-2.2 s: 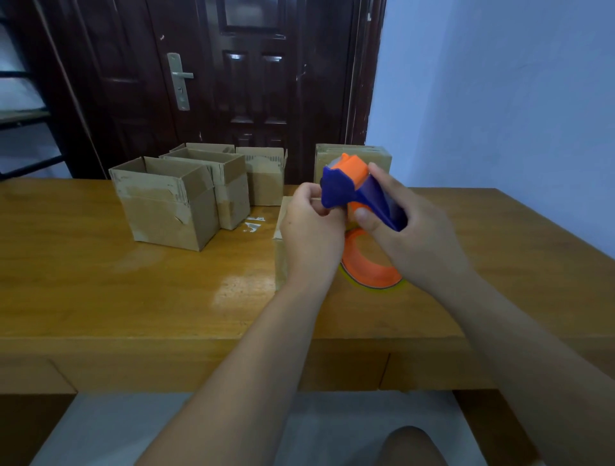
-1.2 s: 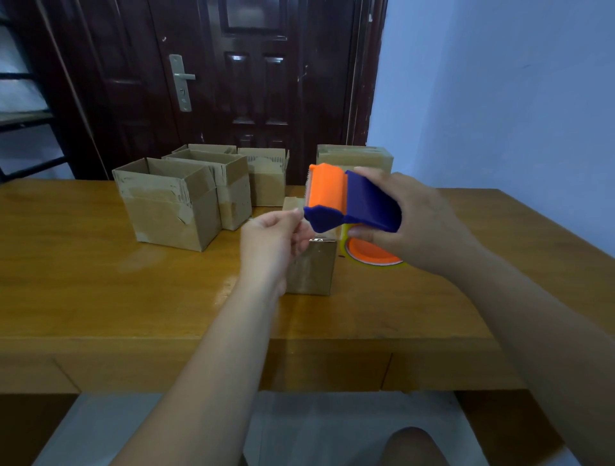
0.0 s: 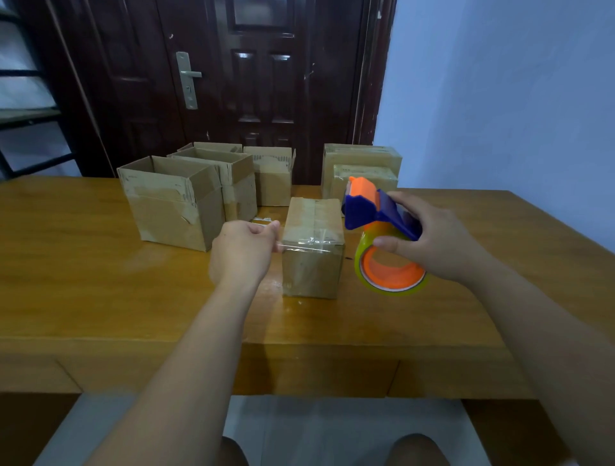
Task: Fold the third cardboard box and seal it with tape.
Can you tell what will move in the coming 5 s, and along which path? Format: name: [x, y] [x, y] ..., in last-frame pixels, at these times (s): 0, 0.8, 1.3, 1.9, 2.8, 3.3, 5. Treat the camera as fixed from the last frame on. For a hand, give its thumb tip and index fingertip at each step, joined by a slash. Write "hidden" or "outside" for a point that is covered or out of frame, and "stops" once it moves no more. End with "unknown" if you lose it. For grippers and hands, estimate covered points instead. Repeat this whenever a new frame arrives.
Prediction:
blue and orange tape dispenser: [382, 233] [373, 246] [362, 252] [357, 250] [409, 275] [405, 275] [407, 268]
small taped cardboard box marked 2-2: [313, 247] [313, 247] [305, 251] [296, 249] [303, 253] [307, 252] [313, 245]
left hand: [274, 216]/[280, 244] [279, 239]/[284, 251] [312, 264]/[273, 232] [303, 256]/[306, 220] [305, 247]/[306, 224] [303, 253]/[306, 229] [323, 261]/[324, 230]
right hand: [375, 238]/[378, 193] [365, 249]/[364, 207] [351, 247]/[358, 211] [351, 246]/[365, 190] [394, 265]/[384, 211] [377, 265]/[356, 223] [397, 252]/[373, 264]

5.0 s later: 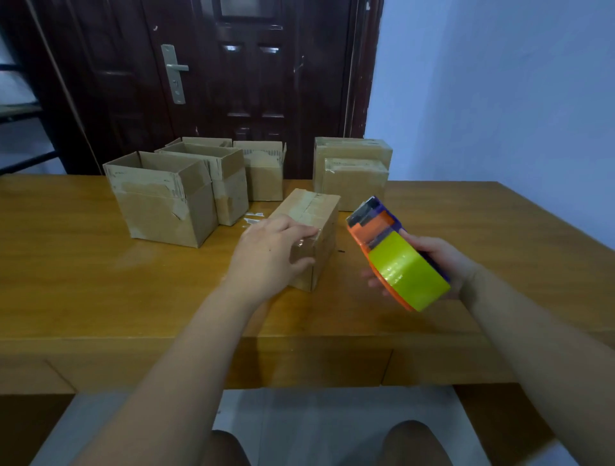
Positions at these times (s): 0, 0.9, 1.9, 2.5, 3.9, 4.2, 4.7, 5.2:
small taped cardboard box marked 2-2: [306, 236] [295, 236] [293, 239] [293, 237] [291, 242] [294, 242] [295, 241] [268, 255]
left hand: [316, 254]/[317, 222] [311, 227]/[313, 204] [268, 249]/[275, 224] [275, 248]/[278, 233] [286, 247]/[280, 230] [291, 235]/[277, 230] [297, 237]/[277, 232] [285, 227]/[290, 228]
right hand: [389, 243]/[366, 256] [386, 217]/[391, 202] [334, 233]/[320, 220] [329, 247]/[320, 232] [321, 244]/[321, 231] [316, 240]/[314, 218] [319, 233]/[313, 222] [304, 237]/[300, 229]

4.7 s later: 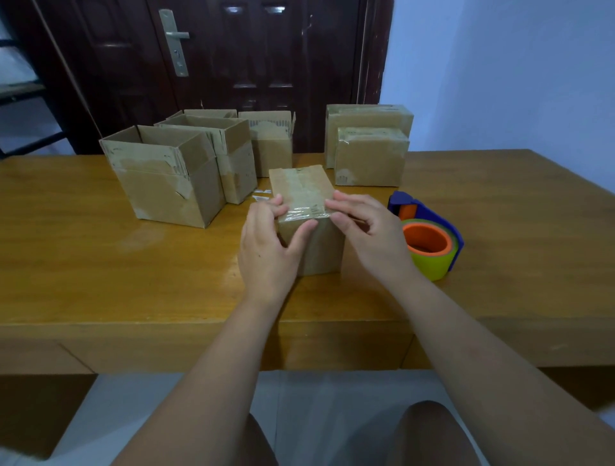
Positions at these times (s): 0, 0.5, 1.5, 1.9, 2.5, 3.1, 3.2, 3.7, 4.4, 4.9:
blue and orange tape dispenser: [426, 236] [426, 236] [422, 225] [431, 220] [431, 206] [432, 204] [432, 206] [431, 217] [418, 180] [409, 186]
small taped cardboard box marked 2-2: [307, 219] [279, 235] [322, 225] [333, 210] stops
left hand: [310, 215]/[287, 210] [296, 203]/[302, 204] [323, 222]/[312, 193] [370, 201]/[350, 176] [396, 190]/[382, 182] [340, 186]/[357, 196] [334, 187]/[352, 203] [307, 171]/[321, 184] [280, 177]/[289, 197] [281, 185]/[288, 205]
right hand: [333, 210]/[327, 197] [317, 214]/[312, 205] [438, 239]/[438, 233] [432, 246]/[426, 217] [421, 235]/[444, 181] [415, 232]/[440, 174] [408, 235]/[433, 170] [416, 238]/[423, 160] [405, 194]/[403, 125] [403, 196]/[393, 137]

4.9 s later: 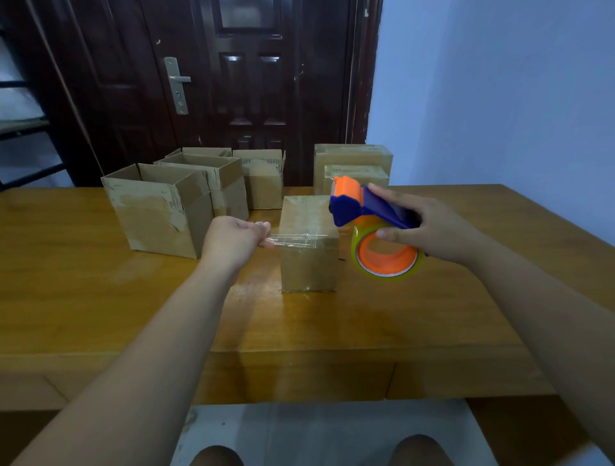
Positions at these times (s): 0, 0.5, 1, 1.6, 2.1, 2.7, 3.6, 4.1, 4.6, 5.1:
blue and orange tape dispenser: [378, 225] [369, 238] [362, 244] [346, 251] [359, 234] [393, 255] [387, 249] [393, 282] [404, 300] [418, 281]
small taped cardboard box marked 2-2: [309, 243] [309, 243] [309, 243] [294, 245] [292, 240] [300, 241] [302, 235] stops
left hand: [268, 220]/[275, 238] [270, 230]/[281, 246] [271, 240]/[269, 231] [291, 252]/[259, 192] [291, 246]/[297, 218] [292, 238]/[296, 220] [323, 274]/[321, 237] [334, 275]/[333, 237] [344, 269]/[331, 257] [337, 274]/[330, 268]
right hand: [377, 231]/[367, 180] [368, 244]/[359, 199] [359, 245]/[358, 203] [345, 246]/[353, 210] [358, 241]/[362, 188] [385, 270]/[375, 218] [366, 245]/[342, 218] [376, 272]/[364, 267] [390, 292]/[380, 307] [413, 271]/[400, 292]

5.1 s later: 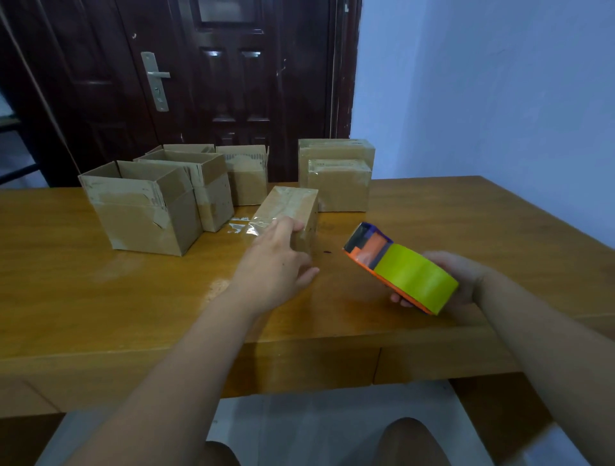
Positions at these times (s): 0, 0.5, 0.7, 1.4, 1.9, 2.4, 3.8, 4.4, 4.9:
blue and orange tape dispenser: [400, 268] [400, 252] [400, 256] stops
small taped cardboard box marked 2-2: [286, 225] [283, 227] [286, 224] [297, 236] [291, 247] stops
left hand: [322, 264]/[315, 259] [298, 240]/[321, 196] [304, 222]/[318, 189] [316, 229]/[329, 201] [240, 235]/[252, 208] [252, 255]/[262, 234] [286, 266]/[263, 240] [279, 255]/[277, 228] [290, 251]/[277, 236]
right hand: [394, 259]/[384, 281] [400, 238]/[402, 252] [397, 239]/[405, 253] [338, 236]/[320, 212] [331, 246]/[310, 225] [325, 247]/[303, 225] [295, 267]/[299, 234] [304, 256]/[300, 232] [298, 246]/[302, 236]

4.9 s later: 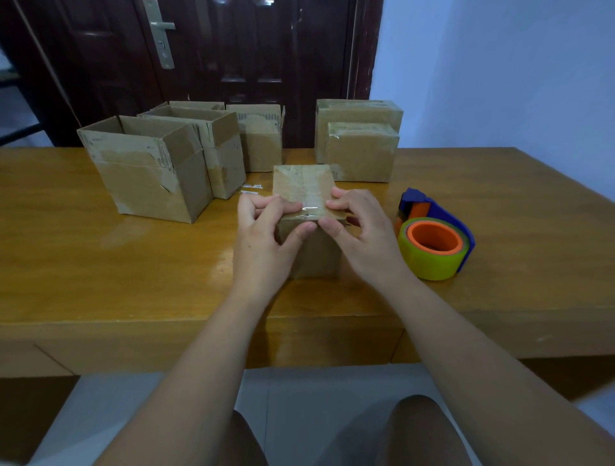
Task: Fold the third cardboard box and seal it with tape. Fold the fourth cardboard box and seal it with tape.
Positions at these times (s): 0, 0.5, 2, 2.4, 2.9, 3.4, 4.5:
small taped cardboard box marked 2-2: [308, 221] [308, 210] [369, 169] [376, 165] stops
open cardboard box with tape marks: [148, 168] [148, 168] [148, 168] [148, 168] [151, 172] [245, 205] [310, 222]
left hand: [313, 221]/[297, 204] [309, 216]/[304, 182] [342, 169]/[346, 134] [263, 155]/[258, 120] [143, 154]/[155, 145] [276, 191]/[282, 185] [286, 205]/[274, 168]
right hand: [322, 216]/[325, 205] [348, 203]/[340, 180] [396, 170]/[400, 131] [304, 154]/[292, 126] [227, 169]/[214, 150] [287, 177]/[265, 166] [344, 202]/[339, 162]

